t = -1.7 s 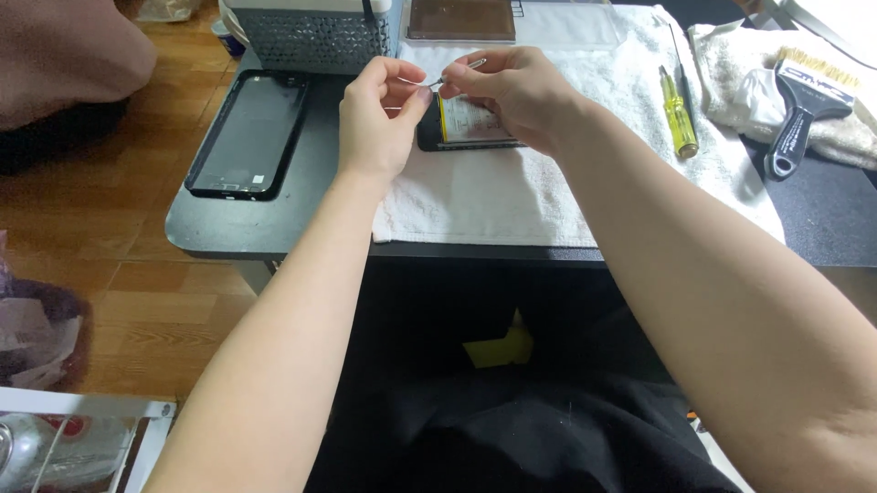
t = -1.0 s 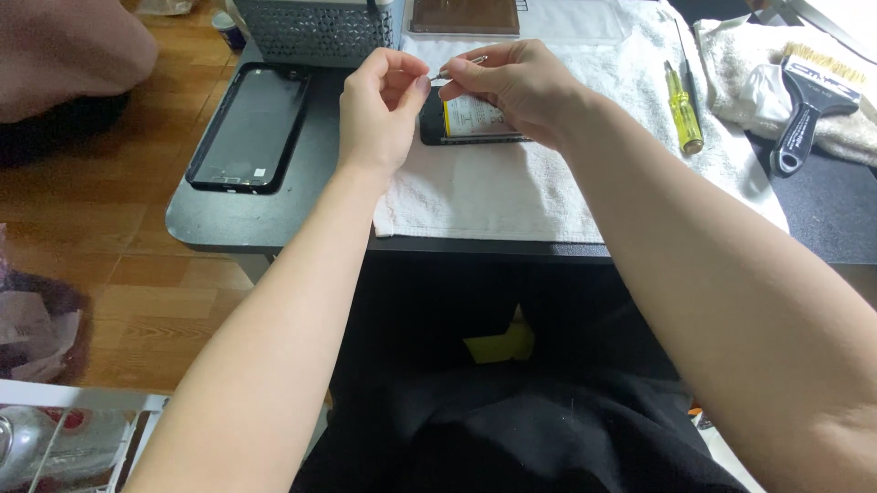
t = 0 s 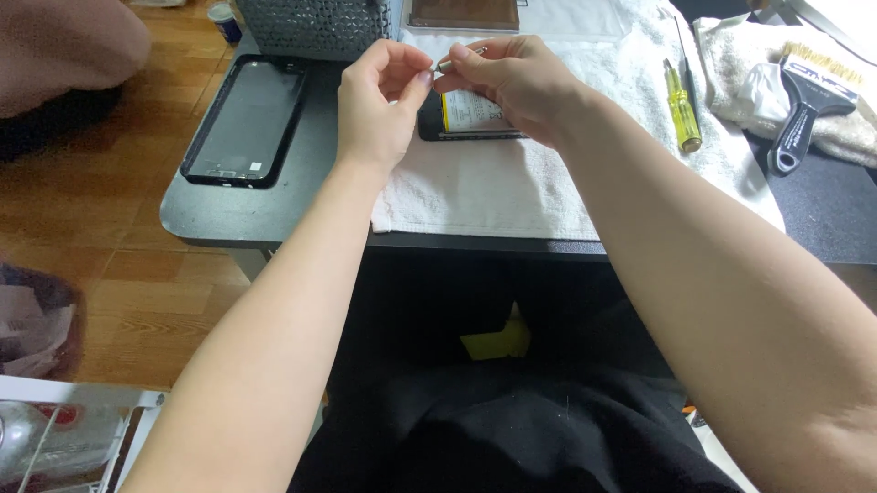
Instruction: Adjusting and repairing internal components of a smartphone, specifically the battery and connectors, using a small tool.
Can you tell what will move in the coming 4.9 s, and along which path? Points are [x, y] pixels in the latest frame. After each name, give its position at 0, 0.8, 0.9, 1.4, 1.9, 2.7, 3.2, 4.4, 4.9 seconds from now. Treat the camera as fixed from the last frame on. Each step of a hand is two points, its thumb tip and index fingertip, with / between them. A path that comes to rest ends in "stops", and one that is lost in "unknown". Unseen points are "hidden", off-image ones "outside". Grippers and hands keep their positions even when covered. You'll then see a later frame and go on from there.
small silver screwdriver: [459, 60] [460, 63] [459, 63] [452, 62] [434, 73] [435, 69] [435, 70] [451, 64] [454, 61]
left hand: [429, 72]/[429, 68] [428, 75]/[430, 72] [428, 75]/[430, 72] [420, 68]/[415, 65] [415, 60]/[411, 54] [420, 62]/[416, 57] [422, 64]/[425, 64] [434, 71]/[437, 72] [430, 71]/[431, 74]
right hand: [450, 50]/[438, 73] [449, 51]/[439, 78] [448, 53]/[438, 78] [442, 58]/[431, 74] [435, 80]/[425, 77] [437, 76]/[432, 93] [436, 77]/[439, 98] [451, 35]/[454, 91] [449, 46]/[446, 70]

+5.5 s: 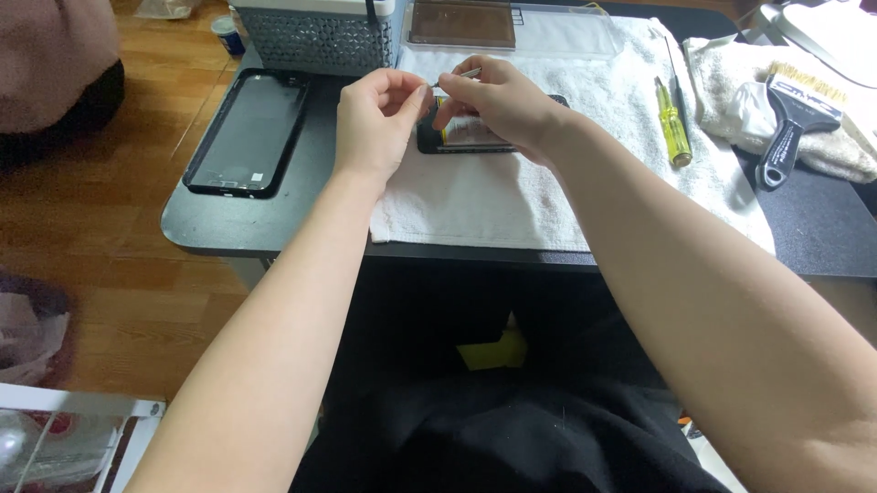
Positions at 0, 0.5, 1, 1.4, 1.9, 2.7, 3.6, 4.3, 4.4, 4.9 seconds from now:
small silver screwdriver: [458, 78] [457, 71] [459, 75] [463, 72] [458, 95] [428, 106] [429, 109] [426, 106] stops
left hand: [428, 90]/[430, 91] [431, 89]/[433, 88] [439, 86]/[421, 86] [440, 89]/[432, 91] [376, 112]/[409, 91] [390, 113]/[419, 111] [394, 112]/[420, 111] [431, 146]/[440, 102] [446, 146]/[441, 105] [433, 134]/[422, 122]
right hand: [439, 76]/[445, 91] [434, 73]/[440, 79] [441, 77]/[445, 85] [438, 80]/[450, 82] [433, 115]/[444, 108] [427, 121]/[420, 117] [428, 127]/[420, 128] [411, 109]/[451, 142] [406, 110]/[442, 147] [419, 111]/[423, 130]

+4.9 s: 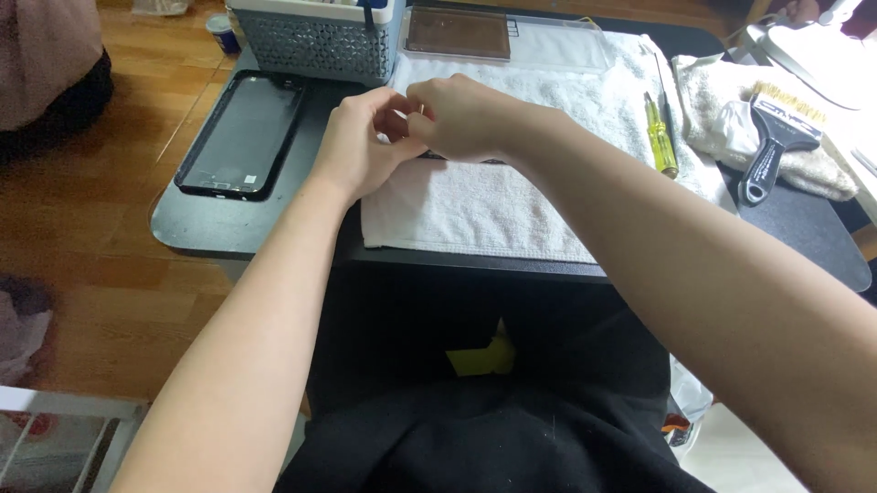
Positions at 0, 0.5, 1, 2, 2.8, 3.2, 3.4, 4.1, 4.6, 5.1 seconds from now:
left hand: [429, 141]/[419, 128] [433, 140]/[423, 111] [422, 132]/[413, 113] [421, 141]/[424, 120] [414, 147]/[424, 129] [418, 143]/[415, 89] [431, 142]/[407, 69] [431, 141]/[396, 54] [440, 133]/[392, 46] [435, 140]/[399, 55]
right hand: [415, 118]/[419, 136] [401, 99]/[437, 143] [393, 115]/[413, 130] [395, 109]/[423, 143] [417, 107]/[433, 132] [424, 117]/[434, 138] [419, 112]/[429, 146] [414, 113]/[430, 146] [419, 112]/[427, 142] [418, 113]/[426, 123]

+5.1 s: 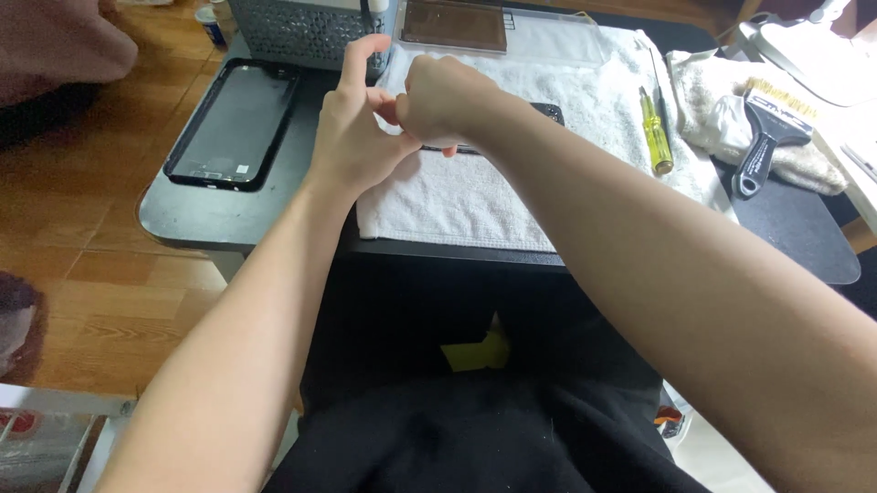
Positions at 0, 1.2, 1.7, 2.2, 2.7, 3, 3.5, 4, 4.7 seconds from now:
small silver screwdriver: hidden [491, 93] [471, 52] [472, 65] [474, 65] [478, 63] [474, 66] [474, 66] [484, 58]
left hand: [428, 132]/[391, 45] [379, 102]/[400, 93] [415, 69]/[427, 77] [427, 39]/[437, 31] [428, 64]/[431, 46] [430, 60]/[429, 46] [428, 66]/[427, 46] [427, 56]/[436, 34] [450, 45]/[463, 52]
right hand: [411, 104]/[419, 115] [494, 84]/[501, 103] [471, 49]/[475, 71] [468, 61]/[488, 81] [470, 61]/[487, 82] [469, 62]/[488, 82] [469, 62]/[490, 82] [470, 59]/[485, 82] [480, 54]/[481, 76]

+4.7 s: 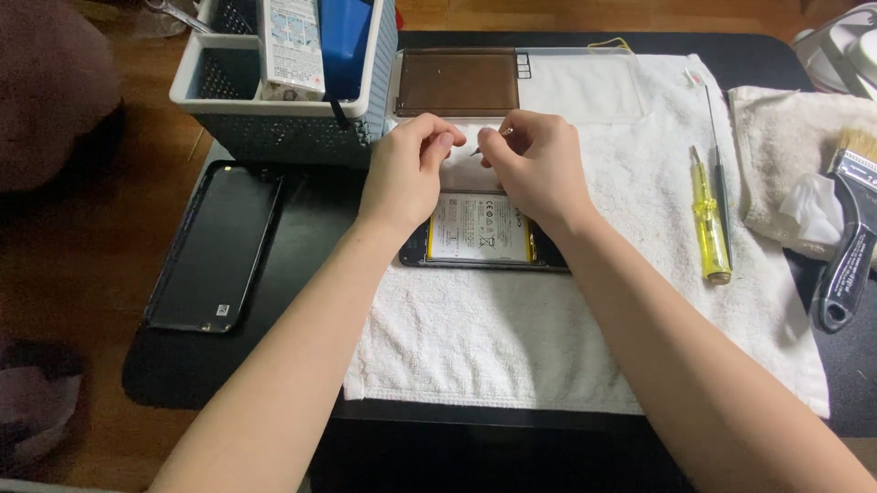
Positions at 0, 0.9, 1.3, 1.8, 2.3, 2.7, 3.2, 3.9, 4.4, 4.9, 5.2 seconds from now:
small silver screwdriver: [491, 142] [483, 147] [479, 144] [471, 143] [468, 142] [466, 143] [478, 142] [494, 134] [504, 157] [483, 190] [470, 195]
left hand: [448, 134]/[464, 139] [454, 148]/[463, 126] [450, 150]/[457, 125] [450, 147]/[449, 130] [450, 145]/[451, 130] [450, 146]/[449, 130] [460, 144]/[458, 132] [469, 143]/[474, 129] [470, 177]/[466, 167] [472, 210]/[448, 206] [465, 210]/[440, 180]
right hand: [486, 139]/[488, 162] [476, 140]/[478, 169] [484, 133]/[474, 170] [482, 136]/[474, 166] [482, 140]/[476, 161] [480, 140]/[470, 159] [488, 142]/[481, 157] [503, 130]/[491, 139] [488, 150]/[498, 160] [500, 184]/[483, 206] [477, 179]/[470, 200]

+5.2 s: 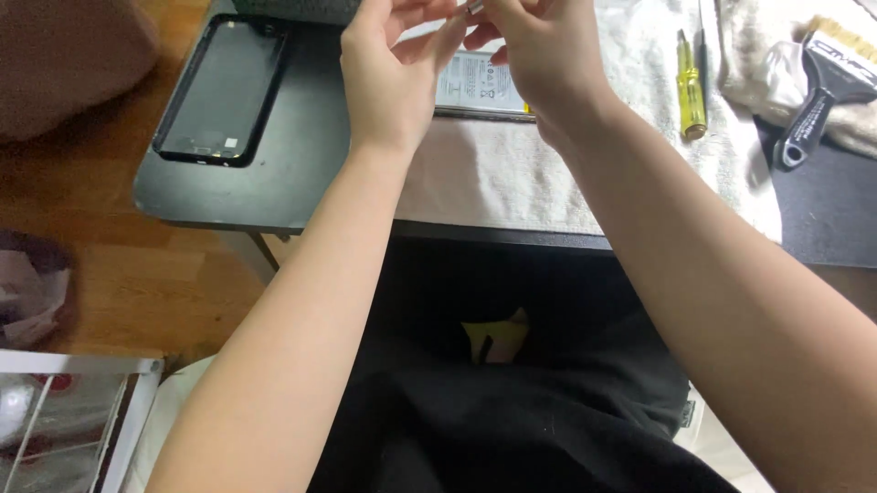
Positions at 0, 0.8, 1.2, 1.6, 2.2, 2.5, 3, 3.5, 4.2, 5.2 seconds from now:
small silver screwdriver: [474, 7] [440, 7] [427, 8] [422, 11] [417, 24] [426, 32] hidden hidden hidden hidden
left hand: [469, 20]/outside [384, 12]/[393, 9] [381, 52]/[393, 41] [392, 58]/[395, 49] [388, 59]/[394, 53] [394, 56]/[399, 52] [432, 42]/[422, 51] [421, 54]/[406, 55] [418, 57]/[409, 41] [426, 63]/[417, 57]
right hand: outside/[474, 13] outside/[423, 16] [408, 15]/[423, 39] [405, 20]/[421, 44] [401, 31]/[414, 52] [396, 37]/[432, 54] outside/[420, 69] [386, 24]/[429, 63] [399, 27]/[432, 45] [388, 28]/[452, 59]

